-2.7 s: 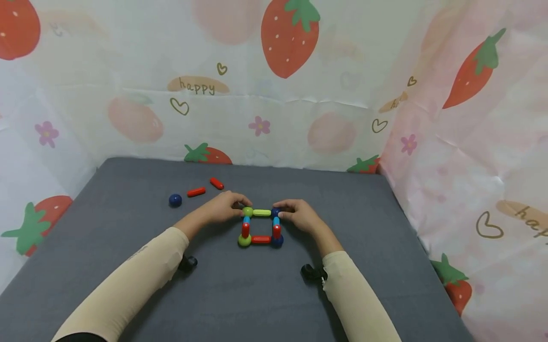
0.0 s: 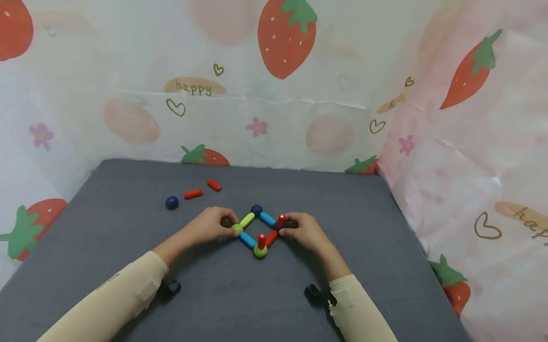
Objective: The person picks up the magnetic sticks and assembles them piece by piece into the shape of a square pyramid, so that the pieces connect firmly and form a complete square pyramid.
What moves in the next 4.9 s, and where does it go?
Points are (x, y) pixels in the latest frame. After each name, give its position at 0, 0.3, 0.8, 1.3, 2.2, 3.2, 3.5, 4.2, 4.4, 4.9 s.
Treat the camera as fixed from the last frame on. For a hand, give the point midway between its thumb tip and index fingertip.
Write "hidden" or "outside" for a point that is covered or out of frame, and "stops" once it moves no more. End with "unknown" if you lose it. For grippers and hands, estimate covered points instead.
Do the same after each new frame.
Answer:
left hand: (239, 226) (242, 233) (247, 244) (246, 244) (230, 201) (218, 185) (218, 185) (221, 183) (223, 185) (227, 190)

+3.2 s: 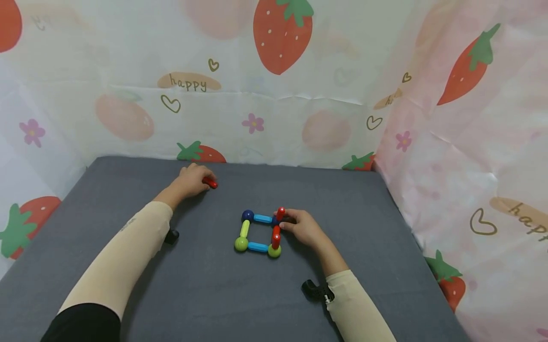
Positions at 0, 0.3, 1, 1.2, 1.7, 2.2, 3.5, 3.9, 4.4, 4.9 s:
red magnetic stick: (211, 183) (212, 183) (214, 179) (217, 180) (219, 187) (225, 202) (243, 235) stops
left hand: (214, 182) (214, 183) (217, 180) (220, 182) (223, 187) (229, 204) (244, 232) (243, 233) (236, 223) (245, 211)

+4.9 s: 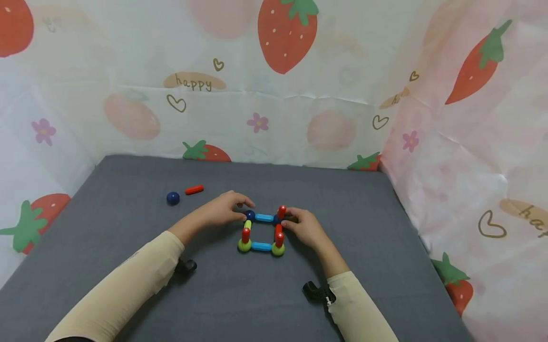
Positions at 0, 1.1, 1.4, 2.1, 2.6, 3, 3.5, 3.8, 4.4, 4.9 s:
square frame of magnetic sticks and balls: (263, 232) (255, 222) (255, 222) (257, 219) (259, 222) stops
red magnetic stick: (246, 235) (243, 227) (242, 228) (265, 228) (273, 228) stops
left hand: (249, 210) (241, 207) (241, 207) (236, 220) (241, 230) (238, 221) (218, 181) (205, 176) (202, 186) (201, 188)
right hand: (277, 214) (273, 228) (270, 226) (273, 209) (270, 205) stops

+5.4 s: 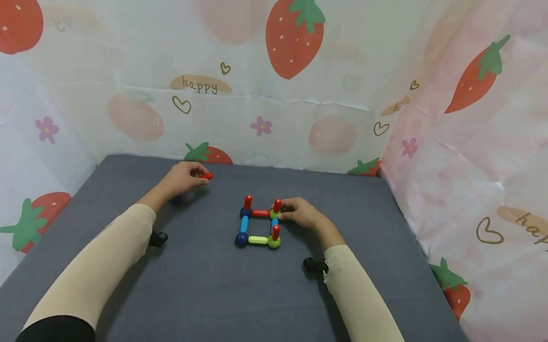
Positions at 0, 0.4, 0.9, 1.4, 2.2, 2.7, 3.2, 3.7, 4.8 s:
red magnetic stick: (205, 177) (212, 177) (220, 194) (228, 213) (244, 233) (242, 228) (243, 229) stops
left hand: (210, 179) (216, 180) (222, 196) (231, 214) (245, 232) (243, 226) (243, 228) (243, 230) (244, 233)
right hand: (271, 209) (271, 209) (271, 209) (271, 209) (269, 209) (269, 209) (271, 204) (277, 206) (267, 230)

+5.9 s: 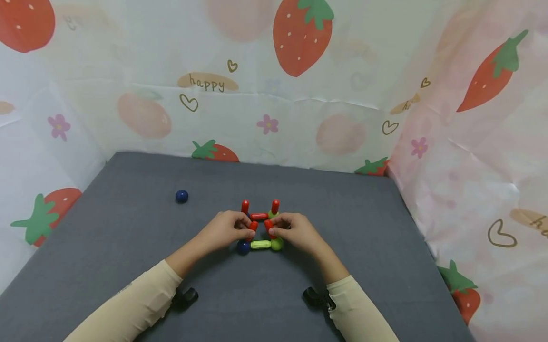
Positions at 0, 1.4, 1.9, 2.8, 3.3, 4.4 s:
left hand: (252, 227) (242, 205) (248, 206) (255, 214) (255, 215) (252, 208)
right hand: (266, 224) (275, 202) (271, 204) (265, 212) (265, 213) (272, 218)

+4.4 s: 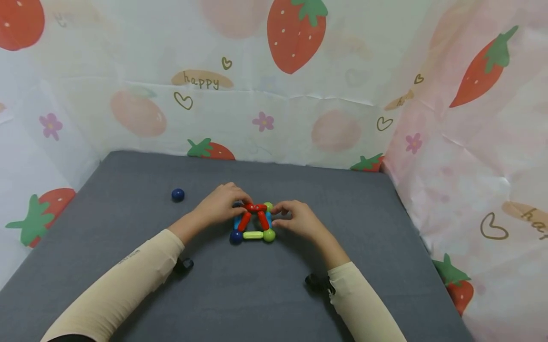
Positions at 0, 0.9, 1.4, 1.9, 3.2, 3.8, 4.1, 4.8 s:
dark blue magnetic ball: (178, 195) (178, 195) (178, 195) (178, 195) (179, 195) (191, 189) (204, 186) (240, 193)
left hand: (248, 206) (246, 205) (228, 201) (203, 193) (186, 192) (198, 188) (210, 186) (243, 194)
right hand: (268, 215) (265, 228) stops

